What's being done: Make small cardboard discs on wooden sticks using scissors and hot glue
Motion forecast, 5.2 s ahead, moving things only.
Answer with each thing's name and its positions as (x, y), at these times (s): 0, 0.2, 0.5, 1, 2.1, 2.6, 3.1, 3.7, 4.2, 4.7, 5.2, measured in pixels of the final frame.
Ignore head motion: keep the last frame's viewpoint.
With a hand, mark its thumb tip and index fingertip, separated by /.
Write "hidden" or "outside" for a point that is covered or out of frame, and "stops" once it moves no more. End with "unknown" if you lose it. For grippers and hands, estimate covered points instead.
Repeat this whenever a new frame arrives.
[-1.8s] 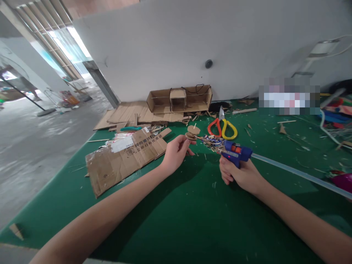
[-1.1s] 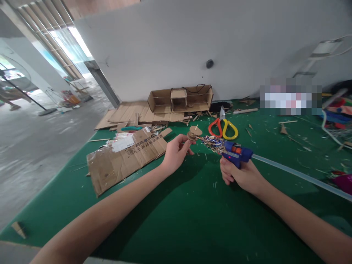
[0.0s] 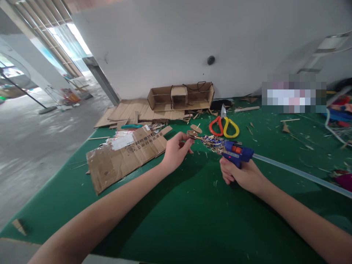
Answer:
right hand: (216, 161)/(227, 171) (216, 161)/(226, 171) (216, 162)/(226, 171) (216, 162)/(227, 172) (220, 159)/(221, 165) (218, 160)/(226, 169) (216, 162)/(228, 175) (217, 161)/(226, 173) (217, 161)/(227, 174) (215, 162)/(226, 174) (215, 162)/(225, 173)

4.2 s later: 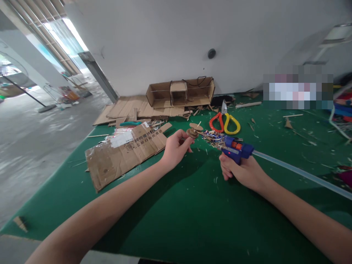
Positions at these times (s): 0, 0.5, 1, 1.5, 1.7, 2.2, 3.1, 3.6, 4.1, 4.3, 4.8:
blue hot glue gun: (229, 144) (229, 145) (229, 145) (230, 145) (227, 151) (222, 146) (221, 152) stops
cardboard discs on a wooden stick: (194, 130) (195, 129) (196, 130) (193, 128) (186, 124) (186, 122) (200, 137) (197, 138) (201, 141) (200, 141) (199, 143)
left hand: (193, 137)/(189, 141) (194, 136)/(190, 142) (194, 136)/(192, 141) (191, 133)/(194, 137) (187, 130)/(190, 134) (186, 129)/(187, 133) (200, 140)/(200, 146) (191, 140)/(195, 144) (193, 140)/(199, 141) (193, 141)/(200, 141) (191, 142)/(199, 145)
right hand: (218, 158)/(228, 171) (216, 158)/(227, 170) (216, 159)/(225, 169) (218, 155)/(213, 154) (225, 158)/(222, 151) (230, 144)/(229, 128) (220, 143)/(205, 132) (218, 152)/(200, 142) (209, 150)/(208, 140) (208, 150)/(206, 143) (209, 150)/(204, 145)

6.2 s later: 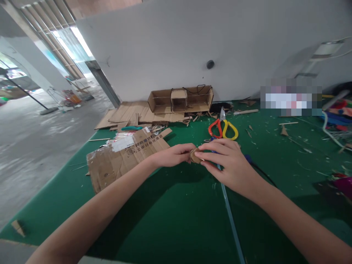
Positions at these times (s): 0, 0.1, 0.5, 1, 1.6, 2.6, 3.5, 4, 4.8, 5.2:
cardboard discs on a wooden stick: (195, 155) (195, 156) (196, 155) (194, 157) (199, 149) (203, 150) (204, 147) (204, 146) (191, 134) (193, 134)
left hand: (193, 156)/(196, 160) (194, 156)/(197, 160) (199, 153)/(197, 158) (197, 157)/(201, 158) (198, 151)/(197, 155) (204, 149)/(201, 156) (200, 140)/(195, 158) (201, 140)/(198, 155) (189, 137)/(191, 143) (192, 138)/(191, 143)
right hand: (204, 160)/(195, 156) (204, 160)/(195, 156) (204, 158)/(198, 152) (202, 158)/(195, 154) (209, 152)/(201, 149) (210, 150)/(213, 153) (211, 150)/(209, 144) (209, 152)/(206, 147) unknown

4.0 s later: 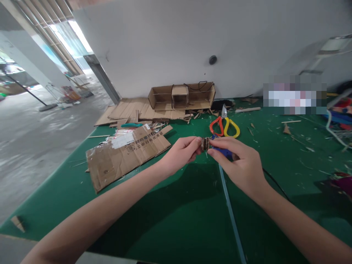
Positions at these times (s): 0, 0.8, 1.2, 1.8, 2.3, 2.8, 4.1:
blue hot glue gun: (225, 153) (225, 153) (225, 153) (225, 153) (225, 147) hidden (233, 140)
cardboard discs on a wooden stick: (206, 144) (192, 131) (194, 131) (191, 133) (188, 133) (190, 133) (208, 150)
left hand: (203, 137)/(199, 152) (189, 134)/(192, 140) (193, 135)/(192, 140) (191, 137)/(188, 139) (183, 138)/(184, 137) (185, 136)/(186, 137) (204, 151)/(202, 156)

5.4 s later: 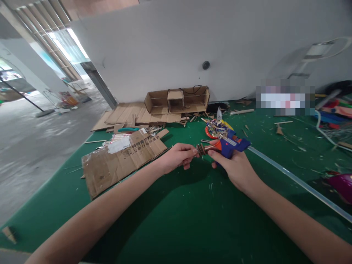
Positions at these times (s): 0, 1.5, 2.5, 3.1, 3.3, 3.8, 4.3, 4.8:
blue hot glue gun: (228, 140) (218, 154) stops
cardboard discs on a wooden stick: (201, 150) (186, 140) (188, 141) stops
left hand: (201, 151)/(199, 158) (183, 140)/(181, 147) stops
right hand: (209, 150)/(208, 144) (212, 160)/(216, 160) (211, 160)/(223, 164) (210, 161)/(223, 164) stops

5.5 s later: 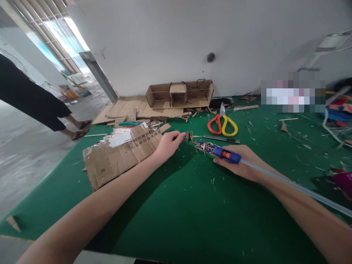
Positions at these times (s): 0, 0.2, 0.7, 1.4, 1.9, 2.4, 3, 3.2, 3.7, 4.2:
blue hot glue gun: (221, 152) (221, 152) (223, 147) (224, 148) (224, 147) (224, 149) (224, 149) (225, 148) (225, 150) (225, 145)
right hand: (214, 158)/(222, 163) (214, 158)/(222, 162) (215, 153)/(216, 153) (215, 156)/(214, 153) (215, 155)/(212, 150) (215, 157)/(218, 158) (216, 159)/(224, 162) (216, 155)/(212, 151) (216, 159)/(224, 163) (216, 155)/(213, 150)

